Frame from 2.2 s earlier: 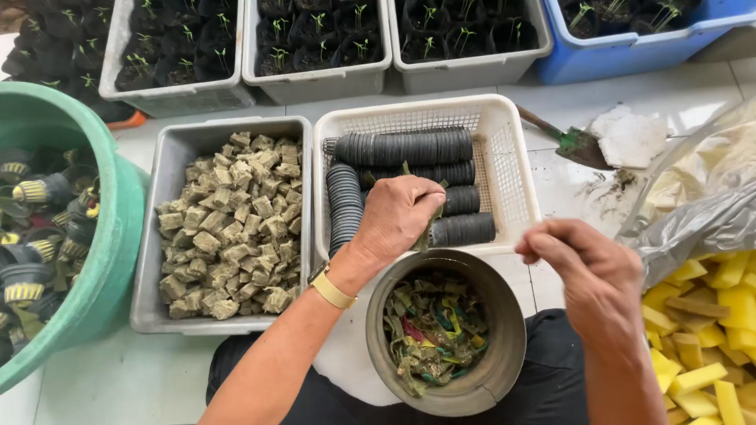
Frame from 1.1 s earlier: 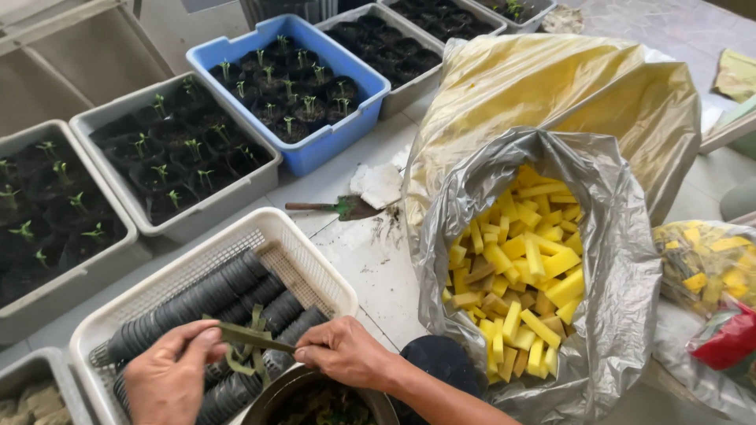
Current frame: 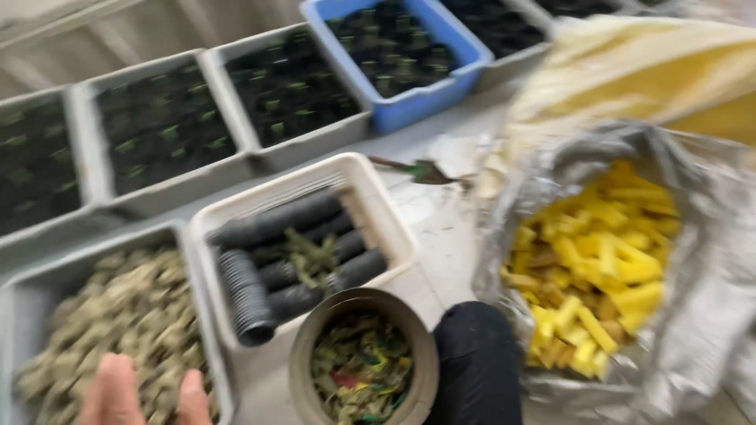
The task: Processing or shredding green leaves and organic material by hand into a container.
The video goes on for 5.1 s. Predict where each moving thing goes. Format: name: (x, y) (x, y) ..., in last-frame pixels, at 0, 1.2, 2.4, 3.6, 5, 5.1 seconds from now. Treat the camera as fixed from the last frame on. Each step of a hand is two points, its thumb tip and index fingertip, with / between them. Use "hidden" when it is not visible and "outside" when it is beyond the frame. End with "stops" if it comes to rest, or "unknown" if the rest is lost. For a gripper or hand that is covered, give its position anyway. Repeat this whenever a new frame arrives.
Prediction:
olive green fabric strip: hidden hidden (317, 372) (330, 420) outside outside
olive green fabric strip: hidden hidden hidden (313, 391) (357, 371) (359, 353)
right hand: (487, 265)/(490, 270) (342, 393)/(345, 391) (397, 378)/(398, 353) (347, 409)/(342, 403) (383, 348)/(380, 335) (388, 343)/(385, 330)

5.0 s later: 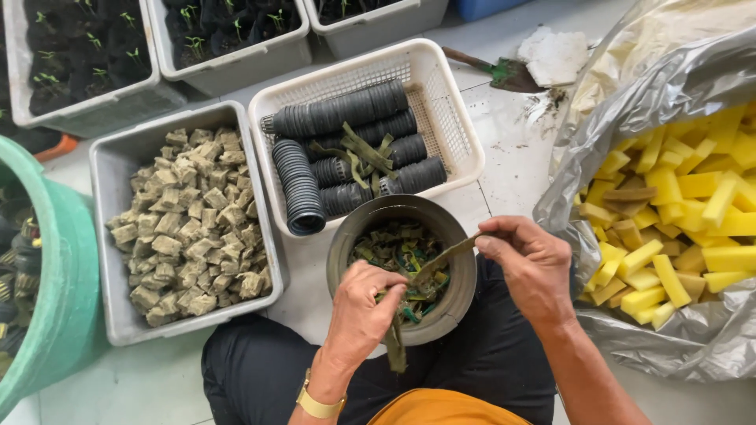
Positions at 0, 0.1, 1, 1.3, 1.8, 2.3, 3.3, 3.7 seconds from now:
olive green fabric strip: (395, 336) (397, 328) (378, 273) (402, 266) (410, 277) (424, 280) (421, 306) (434, 318)
olive green fabric strip: (449, 254) (454, 239) hidden hidden hidden hidden hidden hidden
left hand: (401, 285)/(403, 281) (390, 277)/(393, 273) (377, 281)/(377, 262) (400, 290)/(402, 275) (400, 277)/(407, 274) (419, 295)/(423, 286) (415, 310)/(420, 289) (427, 308)/(430, 289)
right hand: (481, 241)/(481, 228) (489, 238)/(488, 225) (410, 317)/(405, 302) (417, 292)/(417, 282) (437, 275)/(439, 265) (439, 281)/(441, 268) (471, 255)/(470, 254) (435, 293)/(440, 286)

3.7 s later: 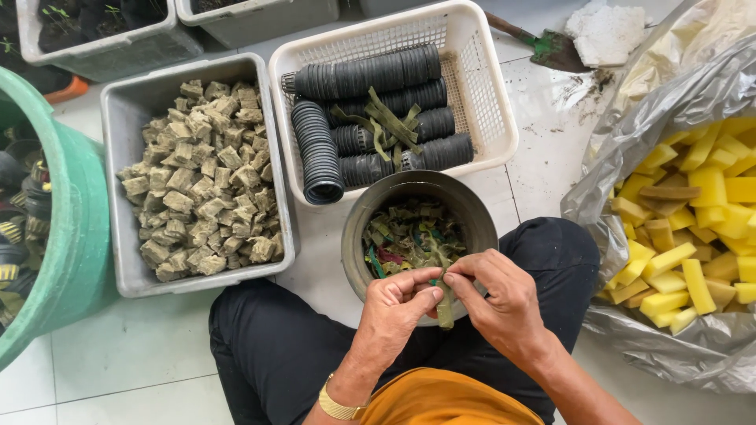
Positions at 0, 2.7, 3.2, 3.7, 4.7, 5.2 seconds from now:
olive green fabric strip: (445, 301) hidden (429, 233) (429, 227) (464, 234) (425, 270)
right hand: (450, 276)/(456, 270) (585, 246)/(577, 242) unknown

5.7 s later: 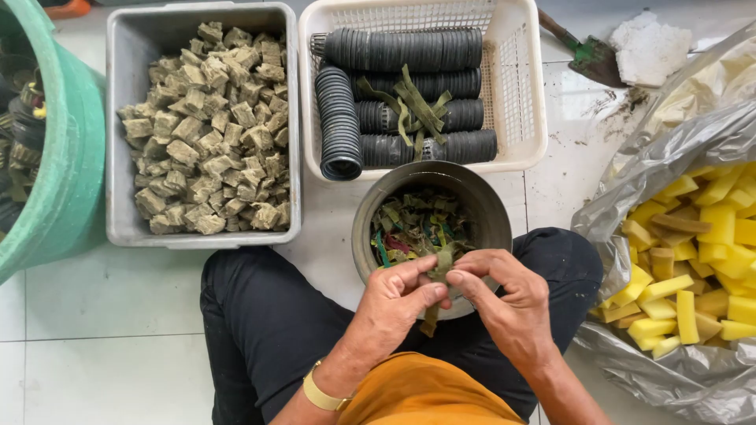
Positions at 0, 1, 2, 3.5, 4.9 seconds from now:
olive green fabric strip: (438, 283) (434, 289) (431, 321) (448, 296) (436, 254)
left hand: (442, 287)/(449, 258) (442, 301)/(448, 284) (451, 291)/(456, 279) (445, 287)/(449, 276) (428, 253)/(430, 252)
right hand: (461, 274)/(461, 266) (444, 279)/(446, 272) (505, 256)/(503, 244) (467, 270)/(470, 270) (449, 280)/(455, 268)

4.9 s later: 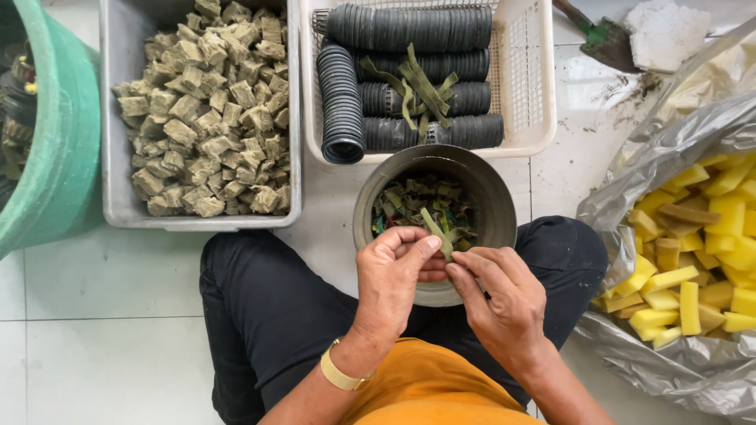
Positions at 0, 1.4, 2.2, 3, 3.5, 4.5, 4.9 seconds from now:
olive green fabric strip: (441, 238) (445, 239) (446, 216) (503, 139) (434, 82) stops
olive green fabric strip: hidden hidden hidden hidden hidden (440, 233) (437, 278)
left hand: (432, 238)/(435, 237) (429, 240)/(433, 234) (423, 227)/(440, 231) (349, 211)/(351, 198) (425, 243)/(423, 210) (439, 251)/(446, 244) (444, 293)/(449, 267)
right hand: (454, 266)/(462, 253) (468, 245)/(462, 240) (466, 251)/(456, 238) (512, 148)/(504, 131) (479, 171)/(475, 156) (458, 270)/(447, 266) (449, 267)/(450, 255)

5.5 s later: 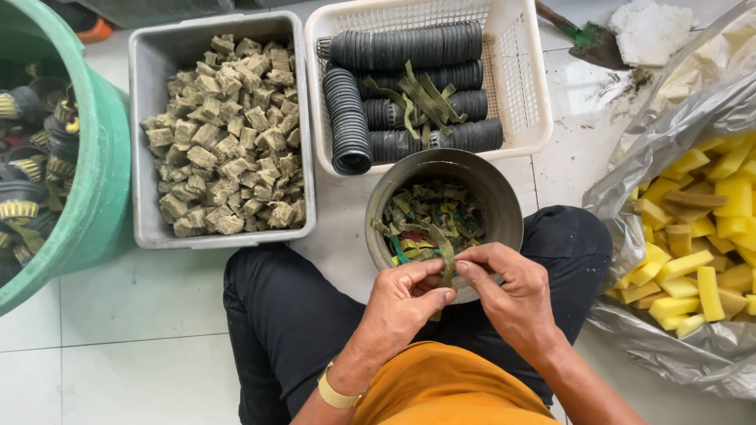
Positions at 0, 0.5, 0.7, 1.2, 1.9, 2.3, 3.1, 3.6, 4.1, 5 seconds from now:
olive green fabric strip: (445, 264) (443, 296) (440, 285) (436, 283) (433, 295) (446, 291) (446, 280) (442, 283) (437, 285) (458, 269)
left hand: (452, 291)/(456, 263) (449, 281)/(455, 260) (442, 283)/(444, 258) (438, 282)/(440, 257) (434, 293)/(440, 269) (447, 295)/(455, 268) (447, 295)/(453, 262) (440, 296)/(447, 260) (433, 300)/(442, 263) (438, 284)/(444, 280)
right hand: (462, 265)/(464, 257) (460, 258)/(462, 250) (488, 230)/(491, 231) (486, 242)/(485, 240) (492, 226)/(481, 234) (464, 253)/(458, 245) (463, 258)/(465, 248) (463, 259)/(462, 246) (469, 257)/(470, 246) (478, 241)/(480, 242)

